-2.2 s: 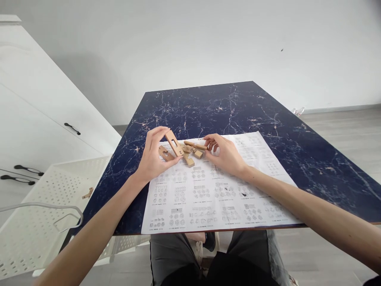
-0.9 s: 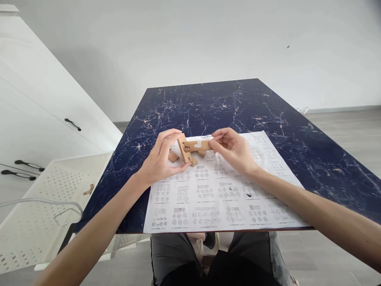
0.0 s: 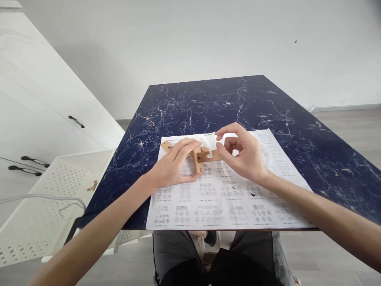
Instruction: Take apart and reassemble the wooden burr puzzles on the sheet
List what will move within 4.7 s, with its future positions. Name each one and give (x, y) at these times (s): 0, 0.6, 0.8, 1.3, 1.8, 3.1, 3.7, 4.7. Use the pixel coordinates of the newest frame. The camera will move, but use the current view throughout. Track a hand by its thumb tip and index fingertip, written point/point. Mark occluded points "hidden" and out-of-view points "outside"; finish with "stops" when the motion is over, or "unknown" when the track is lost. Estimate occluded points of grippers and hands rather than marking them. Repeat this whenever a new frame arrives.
flat slotted wooden piece marked 2: (198, 160) (206, 170) (205, 171) (202, 171) (201, 162) (200, 157) stops
flat notched wooden piece marked 3: (209, 156) (217, 165) (211, 166) (207, 169) (197, 161) (193, 158) stops
left hand: (200, 173)/(204, 143) (209, 184)/(216, 156) (209, 185)/(215, 156) (207, 185)/(213, 153) (208, 185)/(205, 141) (208, 184)/(201, 134) (207, 184)/(201, 136) (207, 181)/(204, 142)
right hand: (218, 145)/(217, 139) (211, 160)/(217, 155) (211, 158)/(216, 156) (207, 153)/(210, 156) (206, 152)/(206, 151) (205, 151)/(206, 167) (203, 151)/(204, 168) (201, 155)/(205, 173)

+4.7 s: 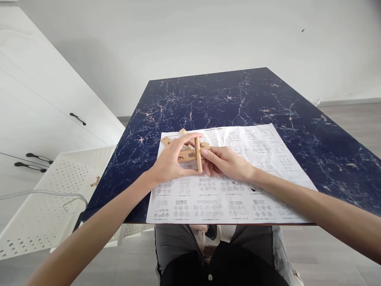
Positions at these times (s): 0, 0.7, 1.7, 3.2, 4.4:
flat slotted wooden piece marked 2: (198, 155) (203, 146) (205, 141) (194, 171) (193, 178)
flat notched wooden piece marked 3: (192, 156) (194, 145) (196, 141) (186, 170) (186, 174)
flat notched wooden piece: (166, 141) (166, 141) hidden (182, 152) (178, 163)
left hand: (206, 176)/(203, 137) (200, 172)/(186, 121) (177, 137)/(166, 143) (186, 136)/(193, 142) (193, 140)/(197, 153)
right hand: (200, 150)/(204, 168) (206, 141)/(205, 159) (209, 136)/(206, 155) (195, 168)/(207, 179) (195, 173)/(211, 180)

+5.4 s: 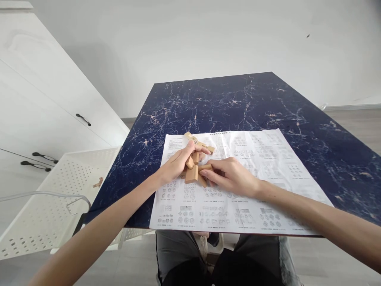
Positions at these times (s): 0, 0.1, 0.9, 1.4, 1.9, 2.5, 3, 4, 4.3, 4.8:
flat slotted wooden piece marked 2: (201, 180) (201, 178) (194, 155) (196, 152) (198, 152) (199, 153) (200, 156) (201, 150) (234, 138) (250, 129)
flat notched wooden piece marked 3: (203, 168) (204, 166) (205, 160) (205, 161) (192, 160) (191, 160) (193, 161) (210, 150) (241, 140) (256, 130)
flat notched wooden piece: (192, 170) (192, 167) (195, 164) (194, 161) (201, 160) (201, 160) (201, 166) (204, 159) (236, 141) (249, 126)
left hand: (193, 139)/(210, 156) (191, 138)/(212, 152) (211, 179)/(213, 145) (202, 172)/(208, 147) (207, 177)/(211, 144) (205, 171)/(211, 145) (204, 181)/(212, 152) (201, 171)/(202, 152) (193, 152)/(196, 142) (194, 157)/(197, 136)
right hand: (201, 171)/(213, 184) (202, 168)/(211, 182) (205, 162)/(212, 174) (205, 165)/(216, 174) (206, 162)/(219, 172) (204, 163)/(216, 173) (208, 167)/(220, 174) (215, 153)/(224, 165) (244, 126)/(252, 140) (261, 120)/(273, 129)

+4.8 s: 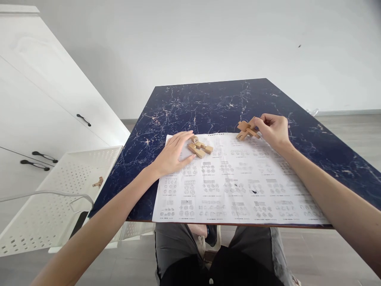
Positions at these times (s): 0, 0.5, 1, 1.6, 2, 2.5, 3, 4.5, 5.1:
flat notched wooden piece marked 3: (251, 131) (241, 121) (245, 124) stops
pale notched wooden block marked 2: (195, 141) (195, 141) (186, 141) (181, 131) (187, 140) (186, 139) (194, 140) (194, 140) (203, 146)
left hand: (194, 155)/(197, 136) (185, 149)/(193, 137) (185, 147)/(190, 135) (184, 133)/(185, 131) (185, 134)/(192, 136) (192, 147)/(195, 144) (195, 146)/(204, 146) (199, 147)/(204, 145) (207, 162)/(208, 143)
right hand: (256, 122)/(266, 130) (247, 121)/(255, 135) (212, 156)/(206, 149) (212, 155)/(205, 149) (213, 153)/(212, 152) (213, 145)/(212, 142) (212, 153)/(207, 151) (212, 146)/(209, 150) (207, 156)/(213, 152)

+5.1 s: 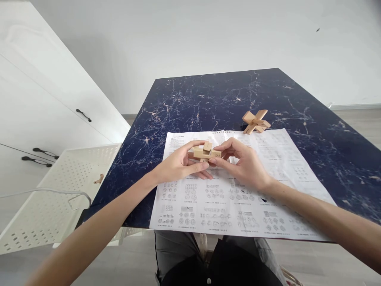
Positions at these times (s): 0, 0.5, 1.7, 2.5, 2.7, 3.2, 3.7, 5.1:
pale notched wooden block marked 2: (207, 149) (207, 154) (191, 132) (190, 132) (191, 131) (189, 135) (191, 137) (202, 148)
pale notched wooden block: (206, 155) (203, 151) (189, 136) (189, 136) (191, 135) (189, 136) (191, 138) (201, 147)
pale notched wooden block marked 1: hidden hidden (218, 154) (222, 140) (223, 139) (216, 138) (213, 141) (210, 154)
left hand: (211, 166)/(212, 143) (212, 171)/(211, 146) (196, 137)/(197, 138) (197, 140)/(197, 137) (199, 143)/(195, 134) (202, 146)/(195, 133) (202, 149)/(197, 133) (212, 166)/(206, 138)
right hand: (210, 159)/(218, 153) (210, 158)/(217, 157) (211, 156)/(210, 156) (222, 135)/(217, 136) (224, 134)/(217, 132) (220, 140)/(210, 141) (221, 138)/(217, 149) (212, 152)/(201, 145)

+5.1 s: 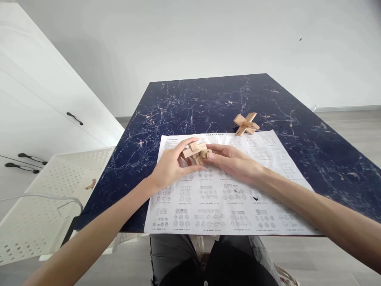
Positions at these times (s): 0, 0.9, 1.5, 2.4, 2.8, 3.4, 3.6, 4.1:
pale notched wooden block marked 2: (195, 151) (201, 158) (201, 160) (201, 157) (202, 155) (211, 151) (246, 144) (279, 140)
pale notched wooden block: (195, 150) (201, 157) (201, 158) (196, 162) (196, 159) (205, 154) (242, 146) (279, 140)
pale notched wooden block marked 1: (203, 156) (204, 164) (203, 171) (203, 170) (203, 166) (211, 160) (244, 152) (279, 141)
left hand: (206, 168)/(200, 141) (208, 177)/(205, 141) (210, 182)/(207, 151) (212, 180)/(208, 153) (211, 176)/(207, 146) (205, 181)/(204, 148) (204, 176)/(205, 151) (200, 165)/(200, 147)
right hand: (205, 155)/(195, 148) (203, 169)/(198, 151) (208, 160)/(219, 167) (206, 157)/(221, 177) (205, 152)/(215, 176) (217, 151)/(221, 173) (253, 143)/(251, 165) (287, 167)/(287, 182)

